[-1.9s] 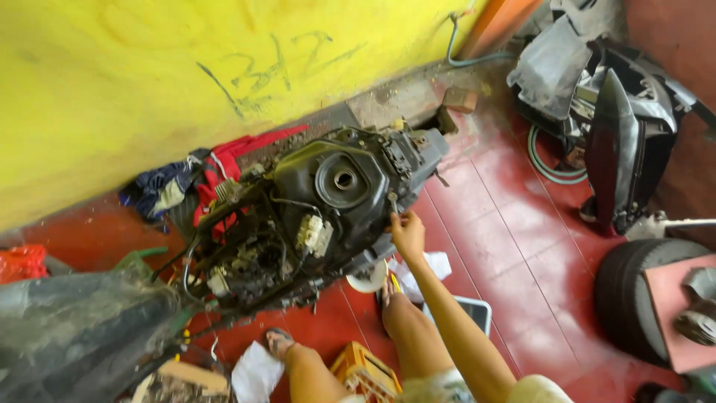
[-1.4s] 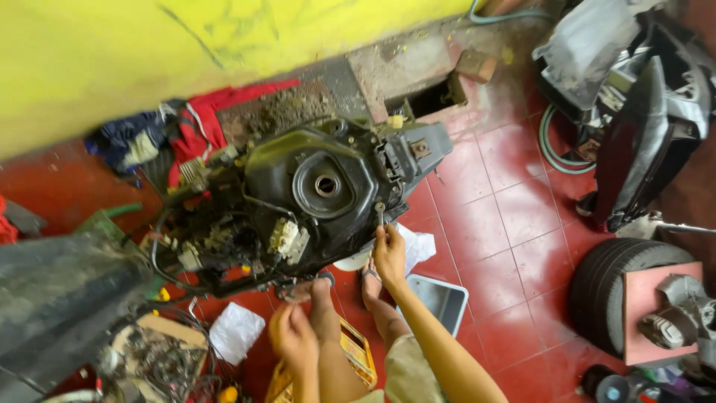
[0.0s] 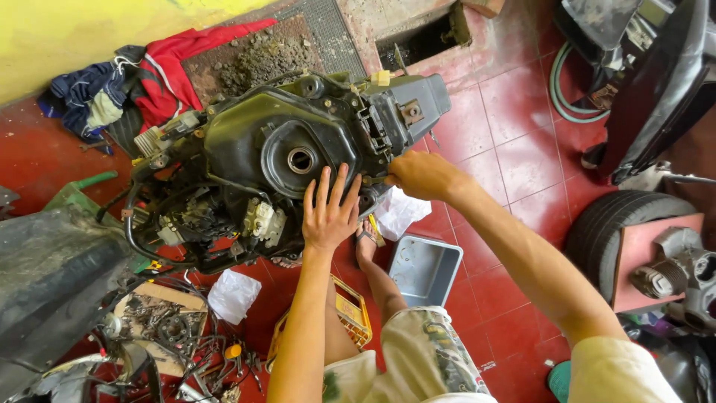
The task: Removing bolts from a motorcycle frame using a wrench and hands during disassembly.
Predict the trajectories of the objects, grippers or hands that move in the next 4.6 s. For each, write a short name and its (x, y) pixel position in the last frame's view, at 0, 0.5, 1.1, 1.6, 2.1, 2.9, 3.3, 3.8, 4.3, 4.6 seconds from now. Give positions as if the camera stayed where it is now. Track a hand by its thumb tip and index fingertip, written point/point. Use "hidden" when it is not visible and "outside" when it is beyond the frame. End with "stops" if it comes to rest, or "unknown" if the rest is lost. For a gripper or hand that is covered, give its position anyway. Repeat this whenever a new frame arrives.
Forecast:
metal combination wrench: (386, 179) (370, 198) (378, 199) (387, 177) (377, 201) (388, 189) (376, 200) (378, 195) (372, 170) (387, 172)
right hand: (393, 183)/(397, 185) (372, 212)/(369, 215) (381, 203)/(387, 205) (392, 186)/(397, 186) (382, 210)/(379, 204) (391, 196)/(386, 192) (380, 209)/(378, 200) (386, 202)/(388, 199) (380, 166)/(381, 172) (393, 172)/(393, 171)

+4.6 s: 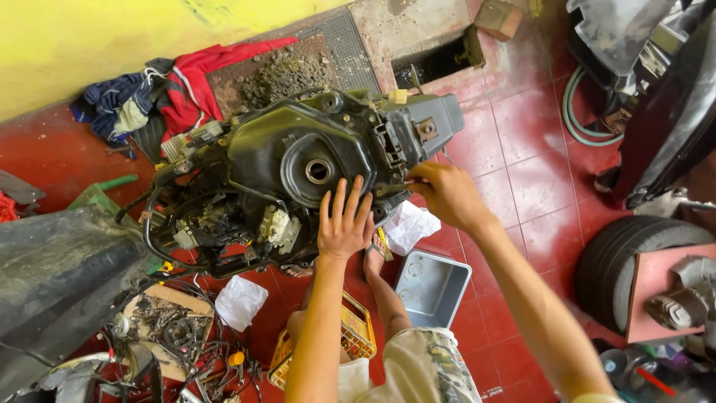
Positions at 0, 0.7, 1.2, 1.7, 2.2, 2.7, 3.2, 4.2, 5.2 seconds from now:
metal combination wrench: (401, 186) (387, 209) (387, 209) (398, 192) (396, 218) (382, 209) (376, 207) (394, 184) (376, 208)
right hand: (407, 186)/(407, 185) (392, 218)/(392, 211) (390, 218)/(388, 211) (403, 182)/(409, 185) (400, 227)/(398, 215) (385, 222)/(388, 211) (377, 219)/(379, 219) (395, 182)/(400, 186) (379, 219)/(379, 215)

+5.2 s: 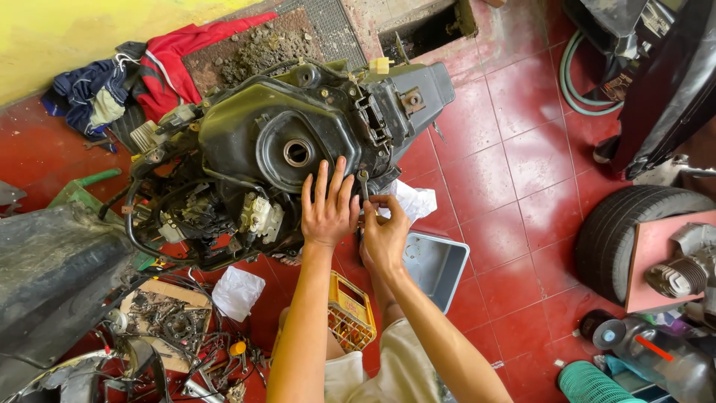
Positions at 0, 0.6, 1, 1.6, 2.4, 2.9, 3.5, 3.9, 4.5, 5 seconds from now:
metal combination wrench: (365, 190) (383, 175) (397, 169) (376, 176) (368, 177) (369, 174) (377, 176) (380, 174) (381, 176) (376, 189)
right hand: (369, 203)/(369, 198) (400, 170)/(391, 173) (373, 183)/(383, 168) (365, 173)/(373, 173) (366, 178)/(366, 171) (372, 175)/(371, 169) (370, 177)/(371, 170) (370, 175)/(375, 167) (383, 183)/(379, 172) (378, 197)/(379, 189)

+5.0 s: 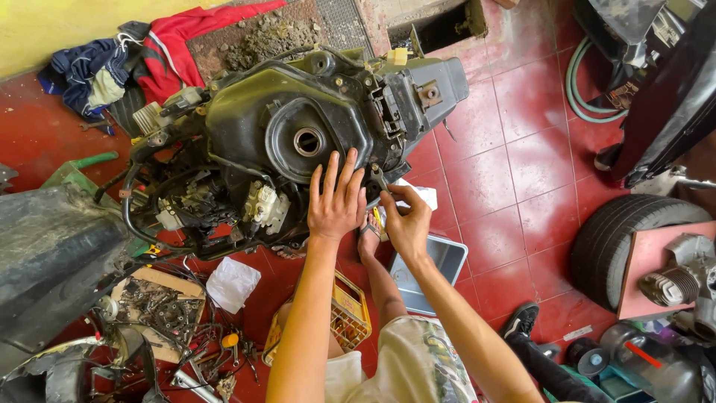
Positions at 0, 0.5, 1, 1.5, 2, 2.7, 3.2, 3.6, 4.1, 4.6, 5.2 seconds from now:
metal combination wrench: (384, 187) (375, 186) (405, 165) (389, 136) (381, 143) (354, 178) (363, 200) (409, 192) (397, 183) (387, 190) (373, 184)
left hand: (364, 191)/(363, 168) (362, 190)/(363, 168) (363, 191)/(363, 169) (363, 191)/(363, 170) (362, 191)/(362, 171) (359, 191)/(360, 173) (351, 198)/(352, 167) (357, 190)/(353, 169) stops
right hand: (385, 195)/(387, 187) (375, 192)/(379, 196) (414, 161)/(427, 153) (378, 130)/(384, 113) (371, 150)/(369, 122) (361, 174)/(345, 175) (356, 193)/(355, 192) (409, 200)/(417, 197) (399, 185)/(406, 188) (386, 191)/(384, 181) (377, 221)/(382, 193)

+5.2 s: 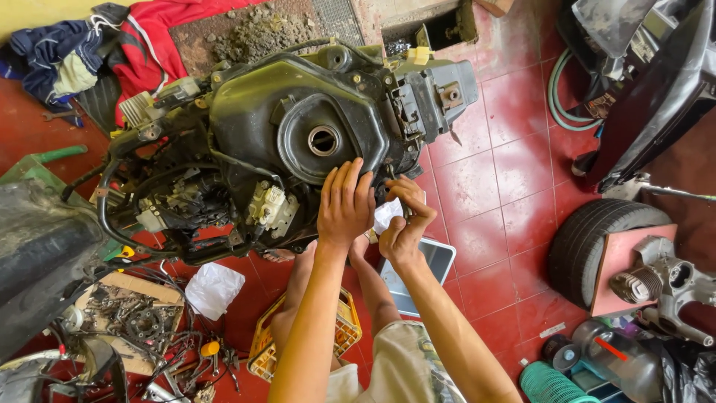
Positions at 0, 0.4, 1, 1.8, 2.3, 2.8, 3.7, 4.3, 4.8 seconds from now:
left hand: (373, 191)/(370, 171) (386, 181)/(388, 160) (389, 175)/(387, 167) (382, 170)/(390, 166) (387, 173)/(386, 167) (390, 168)/(387, 174) (386, 166)/(387, 172) (390, 168)/(387, 170) (383, 169)/(388, 166)
right hand: (400, 225)/(403, 197) (381, 222)/(384, 182) (368, 205)/(377, 192) (380, 193)/(403, 177) (404, 185)/(399, 164) (375, 210)/(372, 202) (386, 204)/(404, 183) (386, 194)/(406, 177) (385, 201)/(398, 177)

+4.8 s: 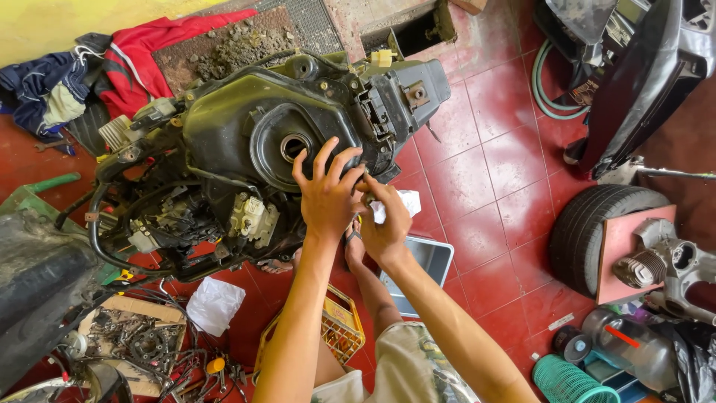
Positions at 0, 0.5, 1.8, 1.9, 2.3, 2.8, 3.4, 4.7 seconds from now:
metal combination wrench: (368, 191) (372, 197) (363, 183) (363, 183) (360, 185) (361, 203) (360, 191) (355, 210)
left hand: (358, 171)/(361, 168) (362, 173)/(358, 173) (370, 172)/(357, 178) (370, 172)/(357, 178) (371, 176)/(355, 177) (371, 179)/(365, 167) (367, 178)/(364, 166) (368, 174)/(363, 171)
right hand: (358, 202)/(369, 178) (359, 210)/(370, 199) (342, 211)/(340, 190) (343, 212)/(341, 191) (346, 211)/(343, 191) (346, 208)/(348, 187) (341, 196)/(352, 174) (339, 211)/(348, 199)

